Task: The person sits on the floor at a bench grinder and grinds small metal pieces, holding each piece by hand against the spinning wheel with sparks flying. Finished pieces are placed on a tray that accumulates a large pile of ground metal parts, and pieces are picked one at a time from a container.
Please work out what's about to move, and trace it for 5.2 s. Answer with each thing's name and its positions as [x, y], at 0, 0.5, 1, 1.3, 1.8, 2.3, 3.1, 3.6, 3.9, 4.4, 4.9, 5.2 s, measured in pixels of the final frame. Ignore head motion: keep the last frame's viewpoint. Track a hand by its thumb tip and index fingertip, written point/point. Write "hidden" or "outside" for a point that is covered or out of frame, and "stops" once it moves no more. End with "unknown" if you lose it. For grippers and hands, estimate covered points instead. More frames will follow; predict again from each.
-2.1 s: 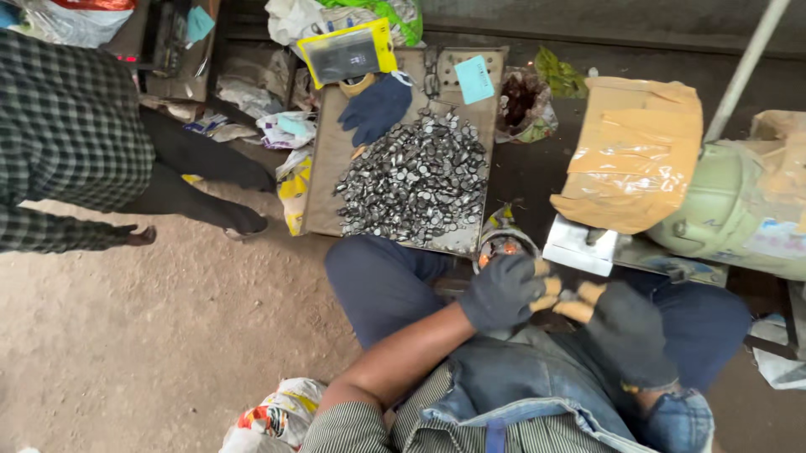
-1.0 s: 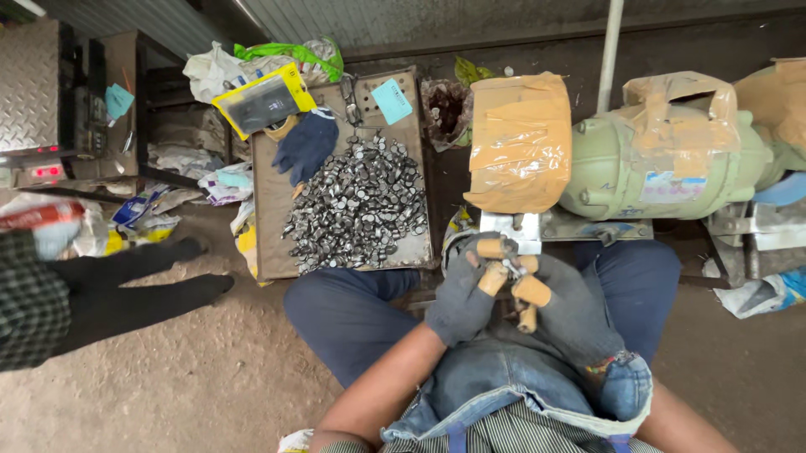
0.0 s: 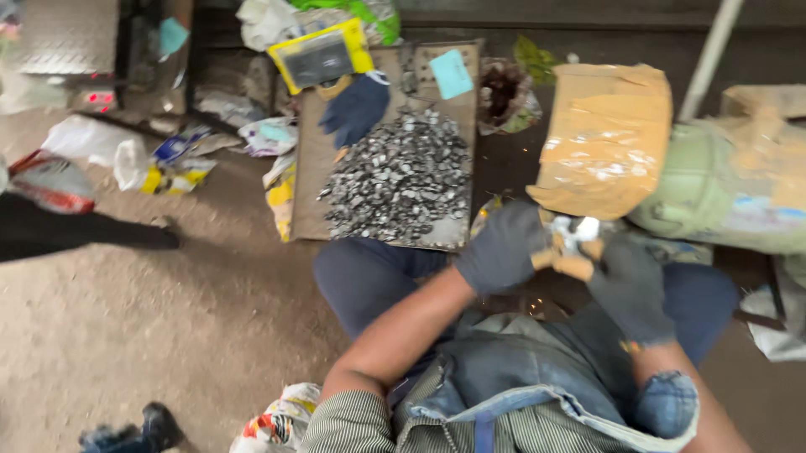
small metal piece: hidden hidden [576, 273] [575, 235] [572, 231] hidden hidden hidden hidden hidden hidden hidden
small metal piece: hidden hidden hidden hidden hidden hidden [581, 236] [573, 231] [572, 262] hidden hidden hidden
small metal piece: hidden hidden hidden hidden hidden hidden hidden hidden hidden hidden [550, 298] [583, 232]
left hand: [551, 261]/[548, 246] [434, 216]/[431, 200] [548, 306]/[568, 280] [562, 238]/[558, 219] [558, 233]/[553, 220] [459, 240]/[458, 230] [564, 234]/[559, 206] [559, 232]/[556, 220] [544, 273]/[550, 256] [450, 211]/[441, 191] [542, 307]/[549, 266] [569, 231]/[562, 204]
right hand: [561, 269]/[584, 250] [534, 298]/[542, 281] [568, 274]/[557, 257] [572, 256]/[592, 243] [569, 241]/[584, 222] [547, 300]/[548, 281] [572, 249]/[593, 233] [574, 238]/[587, 221] [570, 284]/[577, 267] [541, 295]/[550, 278] [545, 318]/[545, 283] [577, 244]/[596, 231]

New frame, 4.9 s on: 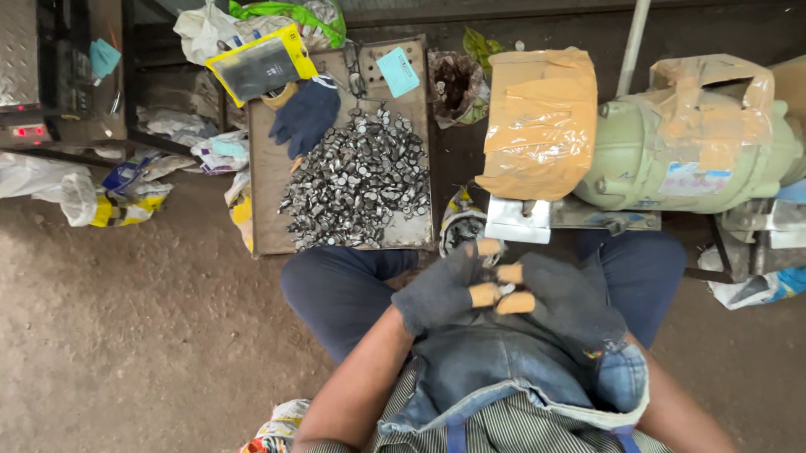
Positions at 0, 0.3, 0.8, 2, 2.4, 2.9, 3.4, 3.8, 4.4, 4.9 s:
small metal piece: [505, 289] [530, 221] [522, 218] hidden hidden hidden hidden hidden hidden hidden
small metal piece: hidden hidden hidden [532, 235] [530, 219] [530, 240] hidden hidden hidden hidden
left hand: [497, 299]/[500, 258] [517, 222]/[507, 195] [511, 222]/[506, 204] [508, 255]/[522, 232] [515, 223]/[513, 209] [512, 253]/[515, 235] [420, 214]/[425, 201] [416, 219]/[423, 202] [507, 232]/[495, 206] [512, 223]/[513, 208]
right hand: [503, 309]/[500, 274] [526, 233]/[542, 218] [522, 227]/[530, 205] [527, 248]/[532, 231] [525, 232]/[536, 212] [526, 259]/[539, 240] [506, 286]/[510, 269] [505, 283]/[514, 264] [525, 246]/[539, 227] [527, 232]/[533, 210]

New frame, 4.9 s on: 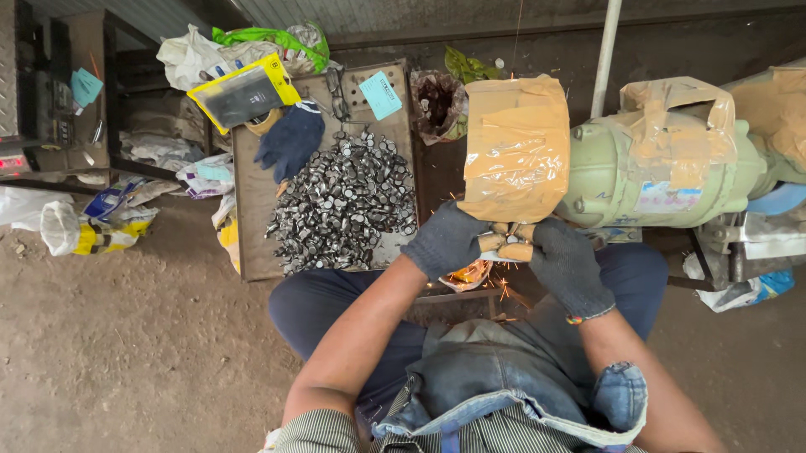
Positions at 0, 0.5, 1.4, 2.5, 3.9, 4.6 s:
small metal piece: [511, 238] [506, 281] hidden hidden hidden hidden
small metal piece: hidden hidden [487, 317] [511, 233] hidden hidden
small metal piece: hidden hidden hidden hidden [507, 284] [506, 230]
left hand: [494, 241]/[494, 226] [482, 289]/[488, 273] [476, 309]/[478, 255] [499, 240]/[493, 225] [488, 296]/[489, 284] [495, 238]/[491, 227]
right hand: [509, 251]/[514, 228] [504, 297]/[514, 272] [481, 344]/[471, 300] [508, 250]/[509, 225] [506, 295]/[505, 276] [504, 244]/[516, 224]

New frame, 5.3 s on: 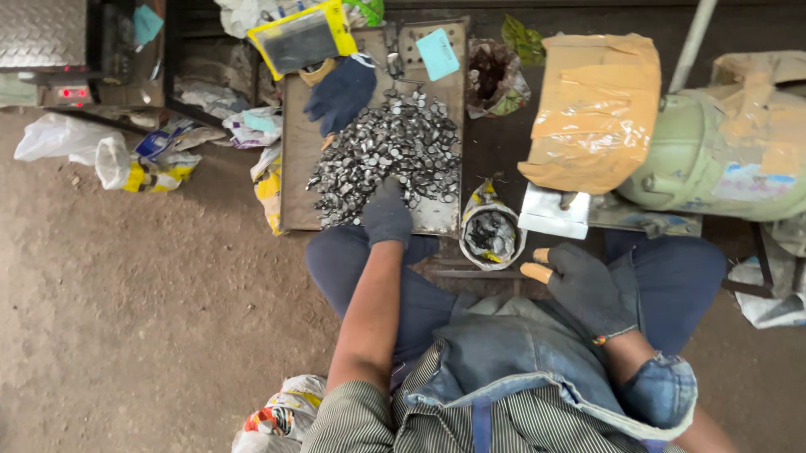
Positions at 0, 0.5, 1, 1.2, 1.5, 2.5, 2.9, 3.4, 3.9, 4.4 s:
small metal piece: hidden [565, 237] [561, 216] [554, 215] [557, 250] hidden hidden hidden hidden hidden
small metal piece: hidden hidden hidden hidden hidden [564, 227] [561, 215] [548, 263] hidden hidden
left hand: [396, 188]/[392, 170] [532, 244]/[536, 221] [545, 218]/[548, 199] [533, 221]/[535, 208] [531, 260]/[536, 242] [545, 231]/[534, 215] [549, 218]/[549, 203] [527, 272]/[529, 253] [407, 212]/[394, 198] [540, 269]/[560, 247]
right hand: [527, 271]/[538, 255] [555, 256]/[567, 229] [557, 232]/[569, 212] [559, 224]/[568, 204] [555, 269]/[567, 248] [557, 245]/[572, 225] [559, 229]/[569, 210] [552, 275]/[560, 254] [536, 268]/[546, 253] [570, 248]/[556, 242]

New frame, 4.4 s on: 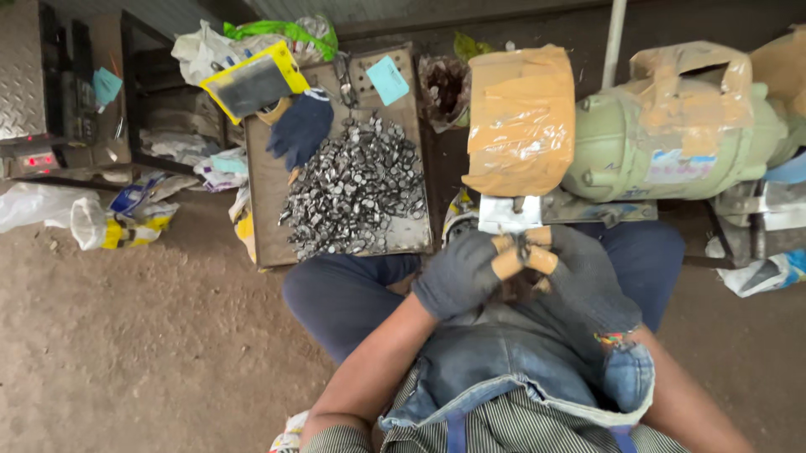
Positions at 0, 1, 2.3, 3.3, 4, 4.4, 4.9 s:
small metal piece: [521, 248] [515, 218] hidden hidden hidden hidden hidden
small metal piece: hidden hidden [526, 224] [513, 266] hidden hidden hidden
left hand: [503, 276]/[518, 252] [505, 224]/[504, 210] [506, 225]/[489, 201] [491, 278]/[496, 260] [386, 240]/[387, 238] [394, 255]/[398, 240] [481, 263]/[488, 230]
right hand: [528, 252]/[517, 247] [515, 228]/[527, 208] [518, 237]/[532, 215] [516, 279]/[523, 256] [507, 269]/[490, 253] [499, 253]/[486, 237] [500, 252]/[490, 235]

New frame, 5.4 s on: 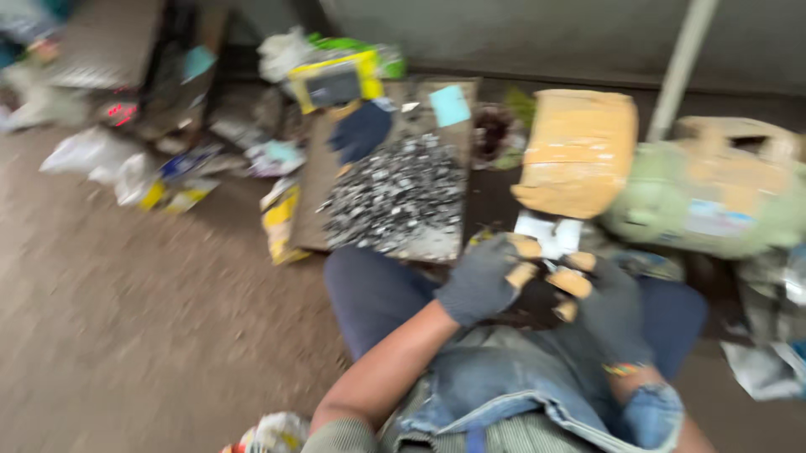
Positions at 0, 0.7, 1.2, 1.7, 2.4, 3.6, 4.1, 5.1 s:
small metal piece: [550, 266] [562, 243] [554, 246] [518, 295] hidden hidden hidden hidden
small metal piece: hidden hidden hidden hidden [516, 287] [555, 251] [520, 298] hidden
left hand: [529, 272]/[536, 252] [551, 246]/[547, 230] [546, 248]/[544, 238] [458, 266]/[457, 257] [502, 278]/[502, 267] [544, 258]/[541, 245] [482, 288]/[476, 278] [502, 282]/[523, 269]
right hand: [561, 278]/[560, 264] [556, 258]/[569, 241] [560, 255]/[568, 239] [536, 317]/[535, 299] [519, 322]/[523, 286] [552, 261]/[556, 240] [534, 320]/[536, 302] [521, 278]/[529, 262]

